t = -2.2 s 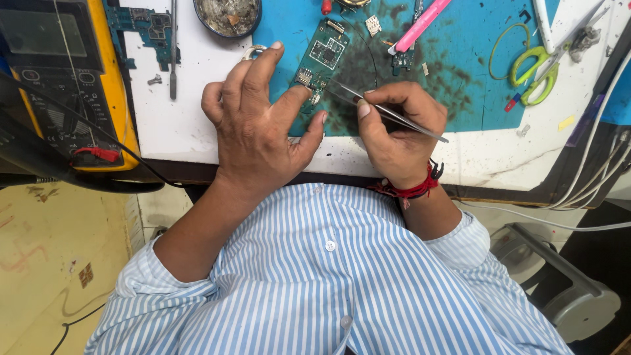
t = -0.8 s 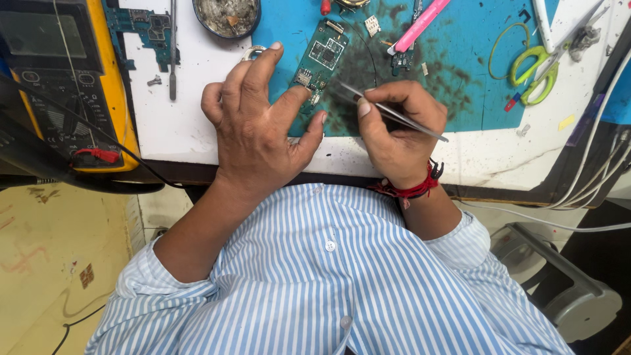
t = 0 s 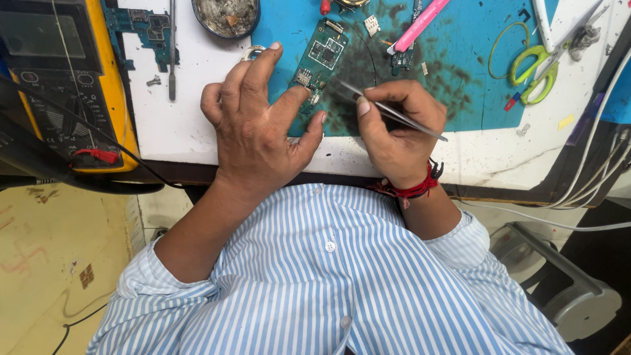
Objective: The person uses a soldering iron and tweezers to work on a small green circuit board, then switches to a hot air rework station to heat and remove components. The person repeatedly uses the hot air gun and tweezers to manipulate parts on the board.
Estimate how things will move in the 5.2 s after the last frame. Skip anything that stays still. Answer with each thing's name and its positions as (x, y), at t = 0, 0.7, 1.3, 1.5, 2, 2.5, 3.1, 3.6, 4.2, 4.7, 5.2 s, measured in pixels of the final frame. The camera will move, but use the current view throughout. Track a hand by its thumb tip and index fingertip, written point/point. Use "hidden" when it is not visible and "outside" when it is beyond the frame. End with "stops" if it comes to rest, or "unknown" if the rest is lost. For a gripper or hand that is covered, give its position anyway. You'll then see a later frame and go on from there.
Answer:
metal tweezers: (390, 111) (389, 110) (371, 141) (354, 169) (131, 210) (159, 193) (249, 127) (252, 125) stops
left hand: (318, 119)/(298, 97) (318, 119)/(299, 98) (320, 132)/(326, 117) (312, 140)/(321, 130) (216, 180)/(191, 170) (221, 163)/(200, 159) (286, 114)/(278, 111) (286, 108)/(278, 106) stops
right hand: (365, 100)/(373, 95) (362, 100)/(371, 95) (345, 131)/(363, 120) (327, 152)/(340, 143) unknown

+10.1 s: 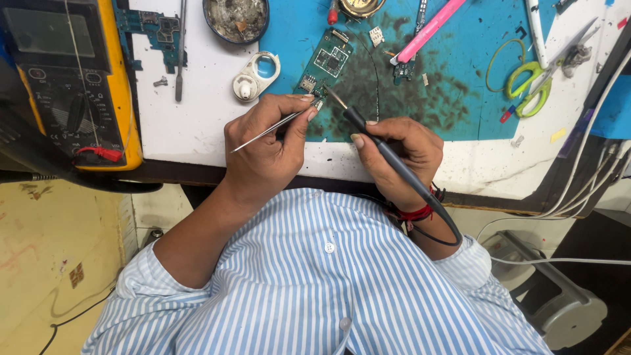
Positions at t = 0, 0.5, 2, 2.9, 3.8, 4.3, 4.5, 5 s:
metal tweezers: (275, 126) (274, 126) (269, 111) stops
left hand: (311, 110)/(302, 105) (310, 109)/(303, 104) (307, 96)/(300, 91) stops

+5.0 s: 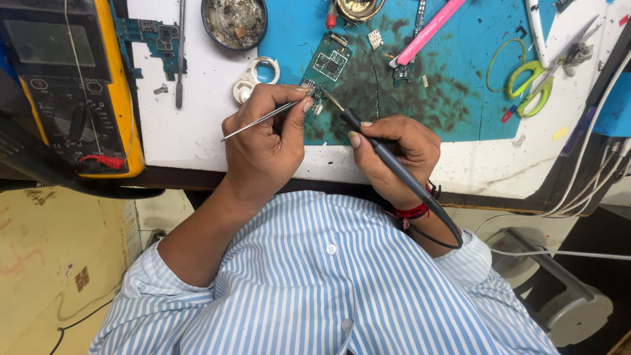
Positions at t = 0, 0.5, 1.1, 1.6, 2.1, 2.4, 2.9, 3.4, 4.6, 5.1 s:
dark-handled soldering iron: (381, 152) (381, 152) (381, 152) (381, 153) (405, 147) (412, 143) (396, 163) (382, 151) stops
right hand: (357, 136)/(366, 127) (356, 137)/(366, 127) (357, 137)/(367, 129) (356, 137)/(366, 128) (382, 125)/(392, 120) (393, 122)/(396, 120) (368, 144)/(375, 132) (352, 128)/(363, 123) stops

